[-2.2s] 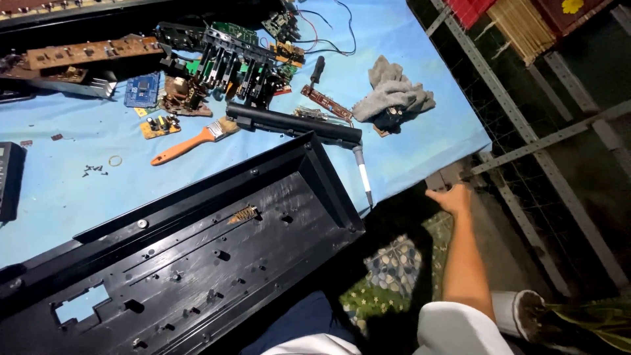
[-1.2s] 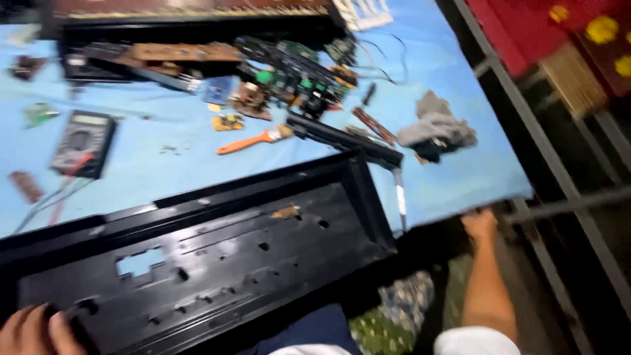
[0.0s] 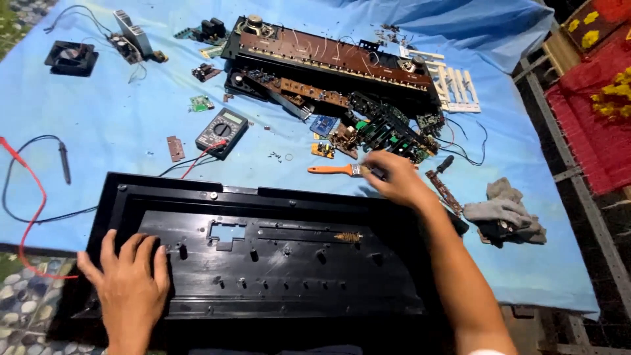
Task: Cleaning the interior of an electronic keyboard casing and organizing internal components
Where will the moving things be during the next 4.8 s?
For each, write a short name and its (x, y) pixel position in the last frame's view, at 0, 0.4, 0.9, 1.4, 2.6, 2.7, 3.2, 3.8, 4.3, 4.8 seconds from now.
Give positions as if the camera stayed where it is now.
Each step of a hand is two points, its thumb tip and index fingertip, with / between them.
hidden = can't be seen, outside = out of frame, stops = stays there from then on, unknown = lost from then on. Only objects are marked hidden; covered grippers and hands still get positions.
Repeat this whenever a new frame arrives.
black plastic keyboard casing: (264, 251) (265, 246) (266, 246) (263, 248) (267, 244) (269, 245) (270, 246) (277, 247) stops
orange-handled paintbrush: (340, 171) (331, 166) (390, 169) (363, 211) (300, 219) (308, 212) (299, 213) (268, 207) (249, 217) (248, 214)
left hand: (162, 250)/(155, 240) (163, 253)/(156, 240) (163, 253)/(154, 242) (162, 252)/(154, 243) (161, 254)/(154, 244) (160, 256)/(154, 244) (128, 259)/(123, 246) (97, 261)/(92, 266) (87, 264)/(83, 261) (83, 265)/(85, 264)
right hand: (368, 173)/(363, 160) (323, 168)/(322, 163) (389, 165)/(391, 160) (355, 213)/(352, 215) (301, 221)/(296, 219) (306, 217)/(301, 213) (292, 217)/(292, 216) (257, 210)/(259, 214) (238, 219)/(242, 221) (233, 217)/(241, 223)

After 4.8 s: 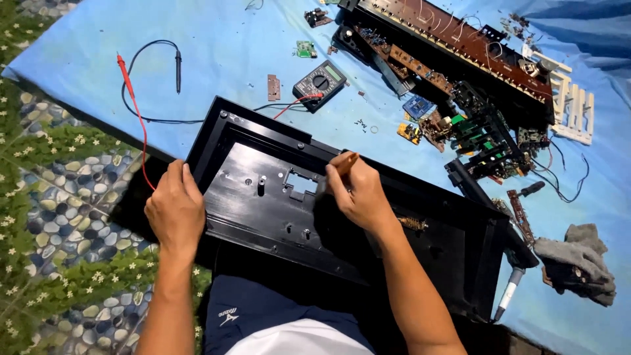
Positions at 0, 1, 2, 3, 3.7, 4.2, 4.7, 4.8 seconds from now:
orange-handled paintbrush: (337, 171) (370, 176) (378, 193) (360, 207) (364, 232) (414, 262) (427, 275) (460, 279)
right hand: (326, 168)/(330, 177) (361, 180)/(368, 182) (376, 192)/(378, 195) (354, 209)/(365, 212) (353, 238)/(366, 242) (401, 260)/(404, 263) (425, 275)/(424, 276) (452, 274)/(451, 284)

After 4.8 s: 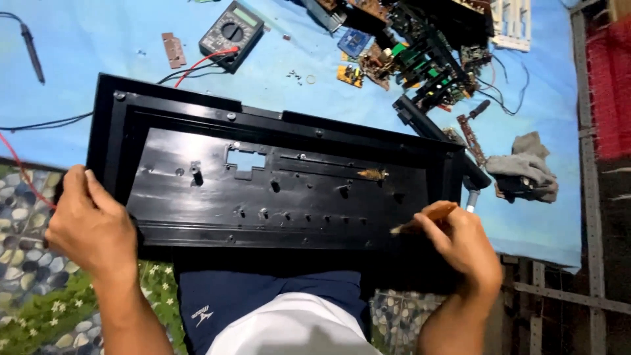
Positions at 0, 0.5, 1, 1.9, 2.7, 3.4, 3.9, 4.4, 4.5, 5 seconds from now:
orange-handled paintbrush: (422, 219) (410, 206) (398, 197) (454, 172) (424, 144) (326, 145) (292, 130) (240, 139) (218, 131) (106, 191)
left hand: (87, 174)/(89, 174) (87, 175)/(92, 181) (91, 174)/(94, 180) (88, 177)/(95, 188) (91, 173)/(91, 168) (95, 173)/(94, 168) (91, 173)/(91, 168) (93, 172)/(90, 167) (91, 172)/(91, 167) (24, 193)/(110, 176)
right hand: (414, 217)/(414, 226) (400, 207)/(399, 211) (395, 193)/(387, 195) (440, 170)/(440, 168) (416, 157)/(411, 149) (327, 143)/(327, 144) (280, 134)/(286, 142) (234, 140)/(235, 145) (210, 139)/(208, 139) (100, 195)/(113, 202)

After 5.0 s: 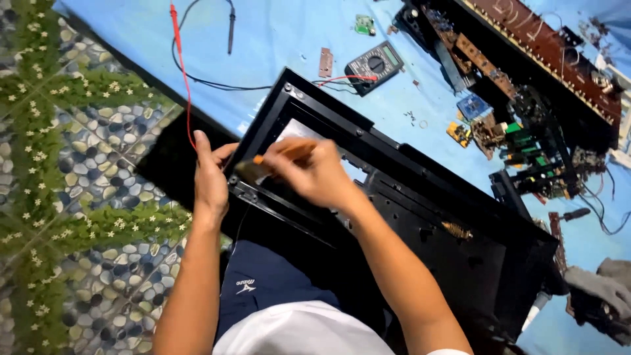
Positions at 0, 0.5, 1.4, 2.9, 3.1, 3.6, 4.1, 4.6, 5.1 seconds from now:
orange-handled paintbrush: (272, 158) (301, 125) (355, 121) (352, 197) (369, 181) (357, 204) (394, 201) (396, 201) (395, 231)
left hand: (204, 134)/(250, 144) (212, 139)/(246, 147) (222, 140)/(244, 153) (227, 146)/(237, 172) (225, 154)/(241, 159) (256, 176)/(263, 180) (278, 181)/(283, 190) (289, 182)/(289, 195) (287, 184)/(287, 196)
right hand: (268, 159)/(271, 168) (289, 128)/(294, 144) (345, 118)/(353, 131) (344, 199)/(342, 200) (356, 184)/(354, 185) (351, 203)/(351, 201) (385, 203)/(383, 206) (394, 207)/(395, 215) (394, 225)/(395, 232)

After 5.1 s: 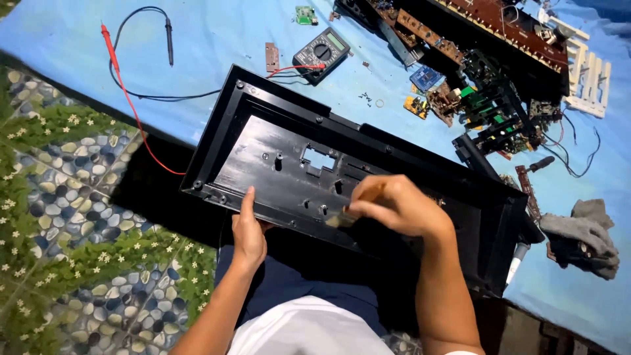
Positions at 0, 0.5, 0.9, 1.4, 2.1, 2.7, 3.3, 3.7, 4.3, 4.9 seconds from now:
orange-handled paintbrush: (355, 208) (391, 196) (376, 215) (424, 210) (417, 220) (422, 231) (435, 238) (485, 225) (503, 239) (506, 217)
right hand: (353, 202)/(355, 209) (381, 200)/(381, 201) (380, 210)/(381, 217) (412, 212)/(411, 216) (416, 217)/(415, 224) (427, 228)/(426, 232) (443, 229)/(440, 232) (480, 222)/(480, 226) (500, 240)/(498, 240) (495, 203)/(494, 205)

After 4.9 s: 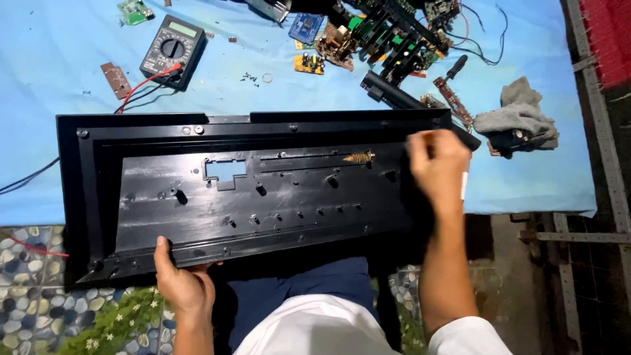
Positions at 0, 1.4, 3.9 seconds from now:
orange-handled paintbrush: (428, 148) (288, 150) (457, 147)
right hand: (413, 138)/(413, 141) (287, 151)/(286, 150) (459, 164)/(467, 159)

